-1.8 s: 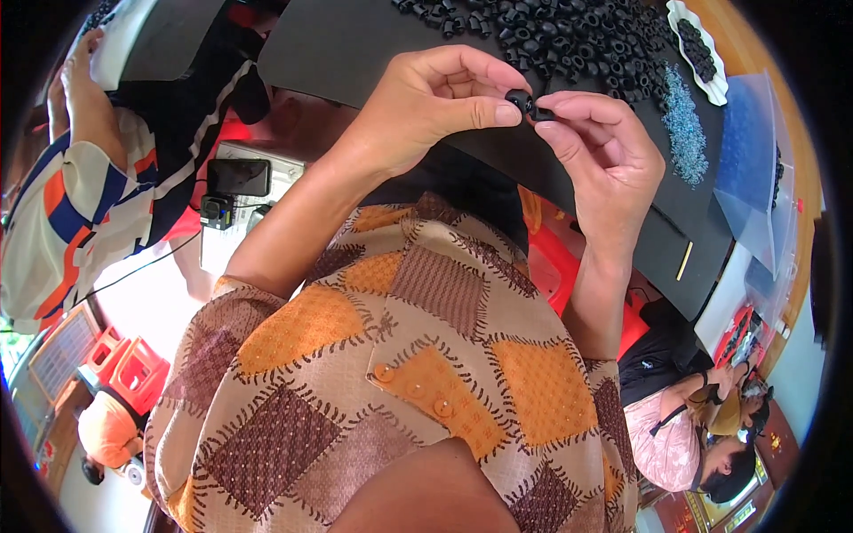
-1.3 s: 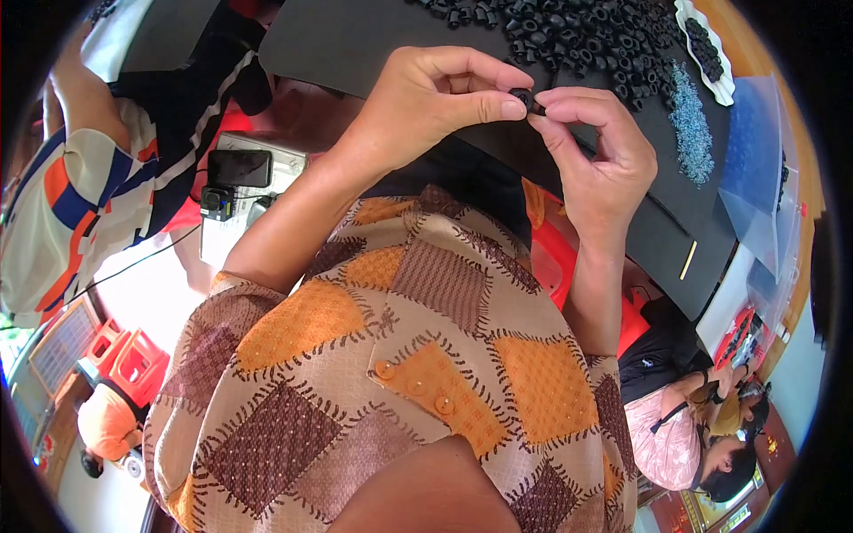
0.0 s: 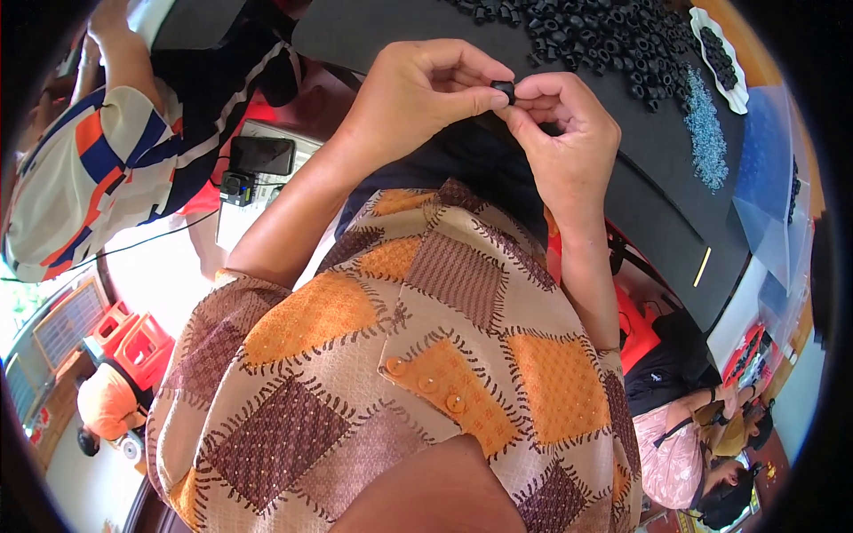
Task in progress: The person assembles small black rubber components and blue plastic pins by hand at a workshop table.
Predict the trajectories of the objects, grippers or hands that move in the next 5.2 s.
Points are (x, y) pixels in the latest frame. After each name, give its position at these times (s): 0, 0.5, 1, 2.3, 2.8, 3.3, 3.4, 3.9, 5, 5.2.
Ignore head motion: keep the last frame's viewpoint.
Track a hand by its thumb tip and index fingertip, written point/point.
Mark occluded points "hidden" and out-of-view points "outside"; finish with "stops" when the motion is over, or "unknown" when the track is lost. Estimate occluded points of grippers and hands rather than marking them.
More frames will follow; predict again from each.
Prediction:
black rubber cap: (503, 92) (493, 88) (506, 100) (517, 103) (516, 103) (518, 80) (517, 70) (543, 115) hidden hidden
left hand: (495, 99)/(501, 78) (491, 96)/(491, 71) (503, 109)/(509, 83) (507, 112)/(504, 91) (506, 112)/(504, 93) (509, 97)/(507, 75) (506, 82)/(510, 67) (524, 112)/(528, 111) (520, 61)/(500, 88) (533, 69)/(512, 86)
right hand: (507, 107)/(520, 93) (511, 94)/(514, 83) (518, 106)/(523, 100) (689, 179)/(645, 173) (576, 137)/(561, 139) (635, 86)/(627, 101) (530, 102)/(544, 63) (534, 120)/(547, 93) (662, 73)/(663, 55) (670, 73)/(672, 55)

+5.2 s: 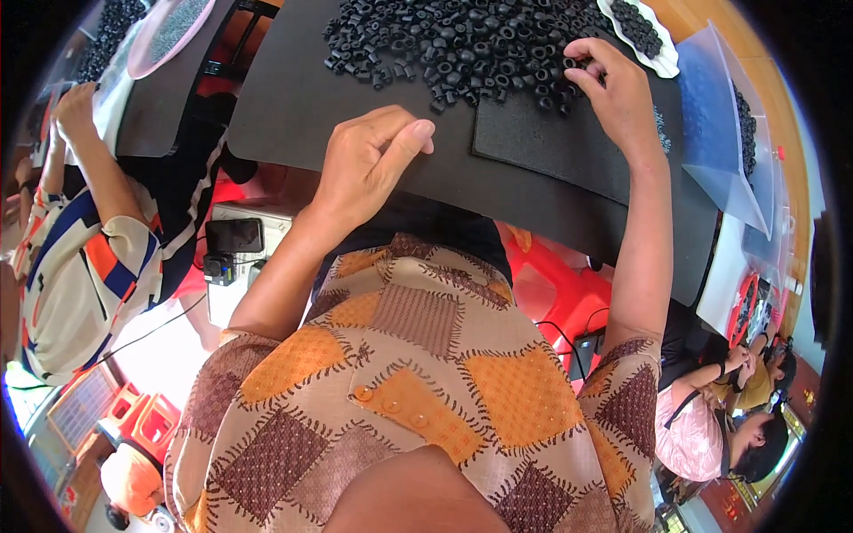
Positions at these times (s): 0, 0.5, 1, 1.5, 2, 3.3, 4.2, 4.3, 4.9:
black rubber cap: (570, 64) (439, 141) hidden hidden hidden hidden hidden hidden hidden
black rubber cap: hidden hidden hidden hidden (471, 107) (459, 117) (461, 118) (458, 119) (466, 129)
left hand: (426, 127)/(417, 145) (437, 149)/(443, 125) (416, 109)/(414, 82) (474, 98)/(480, 72) (462, 114)/(471, 94) (446, 121)/(452, 104) (453, 127)/(453, 104) (456, 128)/(457, 107) (455, 130)/(471, 118)
right hand: (573, 71)/(571, 51) (467, 144)/(467, 118) (541, 76)/(543, 59) (524, 103)/(525, 79) (486, 119)/(487, 105) (464, 129)/(470, 115) (474, 117)/(482, 125) (463, 115)/(475, 133) (467, 132)/(478, 143)

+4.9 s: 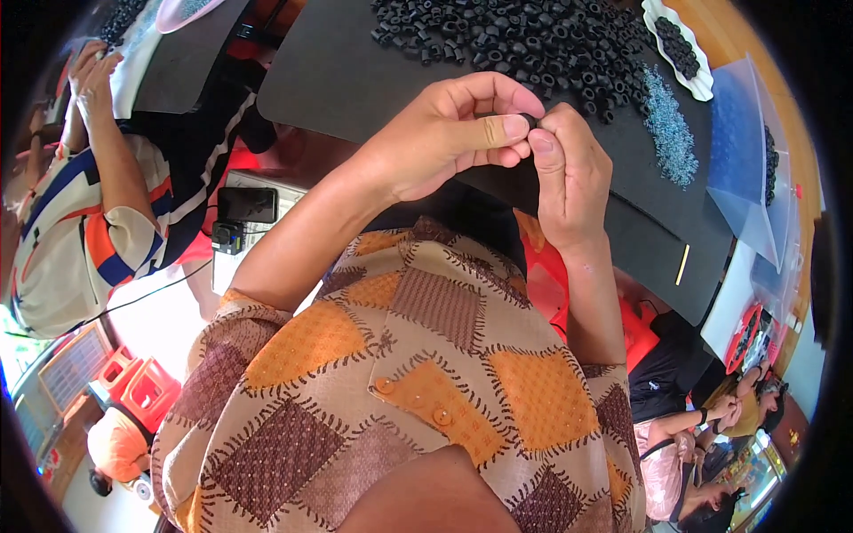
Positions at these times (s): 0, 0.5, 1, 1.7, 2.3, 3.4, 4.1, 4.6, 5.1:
black rubber cap: (529, 123) (515, 101) (468, 112) (474, 106) (461, 94) (491, 142) (469, 140) (462, 106) (477, 96)
blue plastic pin: hidden hidden hidden hidden hidden (504, 137) (480, 117) (463, 105) (474, 105)
left hand: (520, 121)/(536, 111) (500, 101)/(514, 86) (463, 114)/(468, 101) (466, 105)/(472, 95) (450, 105)/(457, 79) (480, 157)/(482, 127) (464, 151)/(466, 128) (446, 117)/(460, 90) (477, 107)/(482, 88)
right hand: (531, 126)/(537, 139) (576, 109)/(591, 104) (674, 96)/(677, 91) (655, 66)/(655, 63) (677, 98)/(675, 87) (509, 143)/(519, 142) (480, 163)/(483, 142) (593, 113)/(594, 102) (709, 150)/(720, 143)

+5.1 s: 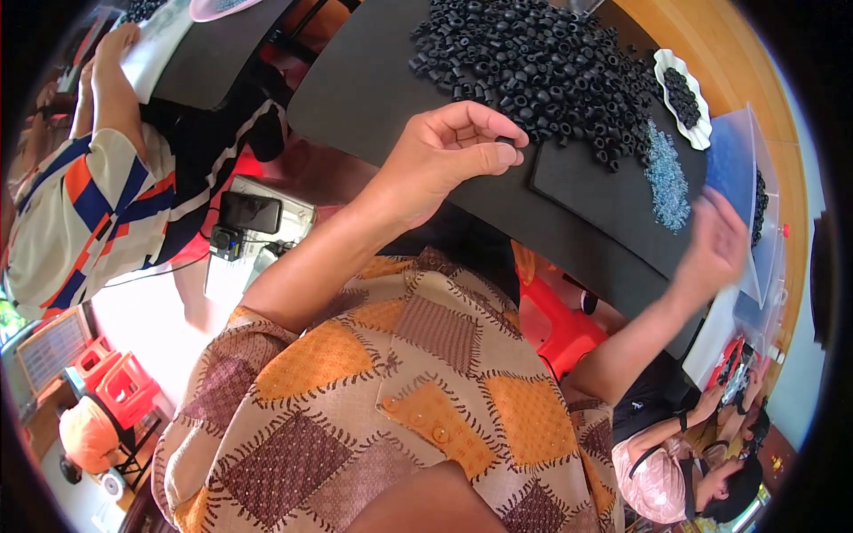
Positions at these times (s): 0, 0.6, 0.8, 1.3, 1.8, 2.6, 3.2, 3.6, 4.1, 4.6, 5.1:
black rubber cap: (507, 143) (511, 153) (515, 157) (519, 161) (517, 171) (455, 161) stops
blue plastic pin: (503, 151) (515, 154) (520, 156) (524, 162) hidden hidden hidden hidden hidden hidden hidden
small black rubber plug: hidden (573, 171) (565, 170) (542, 168) (532, 175) hidden hidden hidden hidden hidden hidden
left hand: (506, 153)/(512, 135) (498, 159)/(514, 134) (502, 166)/(517, 141) (506, 168)/(521, 144) (508, 179)/(520, 154) (454, 169)/(456, 149) (452, 170)/(449, 153) (451, 160)/(456, 144) (449, 161)/(453, 144) (443, 161)/(450, 146) (459, 171)/(463, 146)
right hand: (700, 200)/(711, 194) (566, 173)/(576, 156) (562, 178)/(570, 158) (538, 181)/(551, 162) (531, 185)/(538, 168) (460, 168)/(470, 151) (461, 167)/(464, 144) (478, 170)/(483, 147) (474, 167)/(483, 141) (458, 162)/(464, 138) (471, 160)/(471, 148)

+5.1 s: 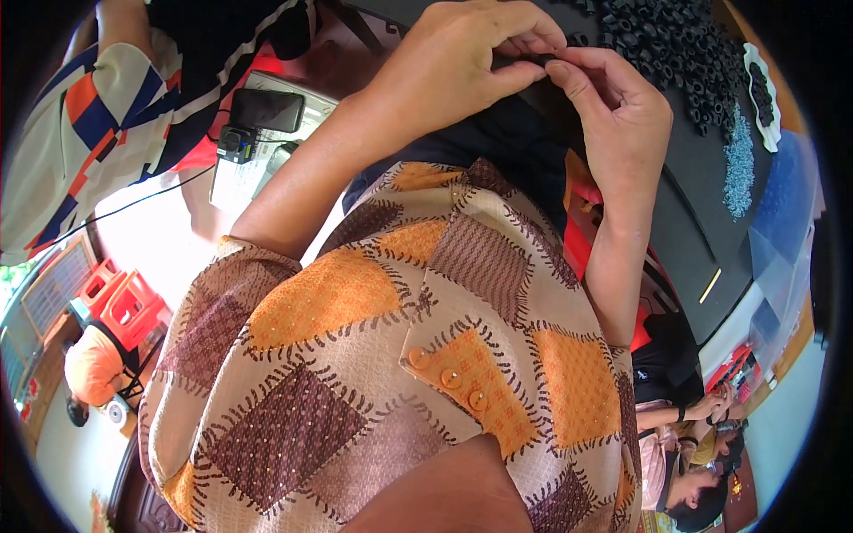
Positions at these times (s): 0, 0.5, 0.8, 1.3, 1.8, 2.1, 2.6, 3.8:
black rubber cap: (545, 60) (550, 72) (556, 70) (565, 65) (621, 151) hidden hidden hidden
left hand: (545, 72)/(556, 44) (537, 72)/(539, 48) (533, 76)/(531, 56) (560, 71)/(564, 61) (613, 144)/(607, 146) (602, 97)/(611, 86) (582, 60)/(563, 101) (570, 34)/(560, 43)
right hand: (556, 67)/(557, 54) (673, 68)/(640, 106) (535, 89)/(537, 113) (563, 93)/(580, 37) (618, 166)/(653, 142) unknown

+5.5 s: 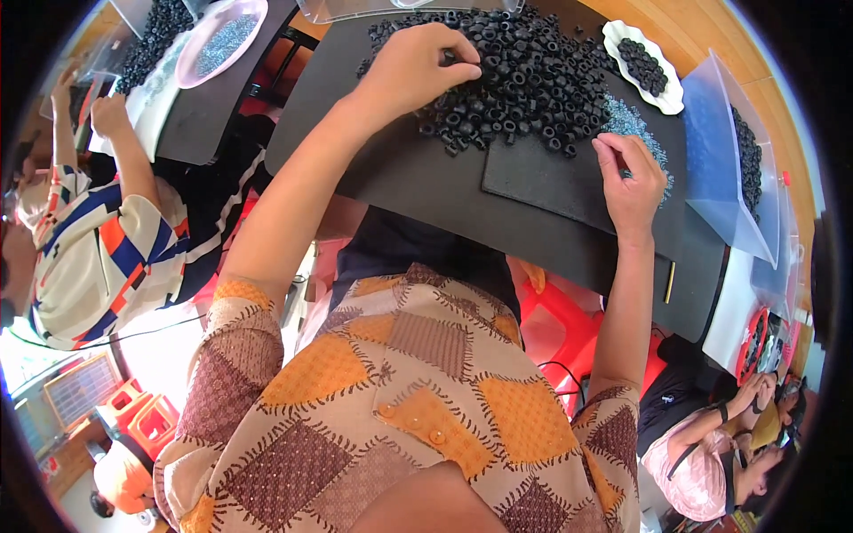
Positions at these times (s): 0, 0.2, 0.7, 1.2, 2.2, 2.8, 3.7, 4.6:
black rubber cap: hidden hidden hidden hidden (447, 150) (436, 170) (345, 137) (405, 162)
blue plastic pin: hidden hidden hidden hidden hidden (438, 169) (348, 136) hidden
left hand: (476, 76)/(467, 67) (465, 79)/(468, 77) (396, 134)/(397, 117) (427, 128)/(424, 111) (419, 148)/(442, 132) (423, 182)/(429, 157) (330, 149)/(338, 123) (397, 178)/(402, 144)
right hand: (597, 145)/(603, 140) (561, 135)/(567, 108) (541, 170)/(541, 162) (634, 181)/(637, 175) (563, 159)/(560, 149) (446, 172)/(445, 164) (408, 125)/(399, 106) (422, 174)/(425, 160)

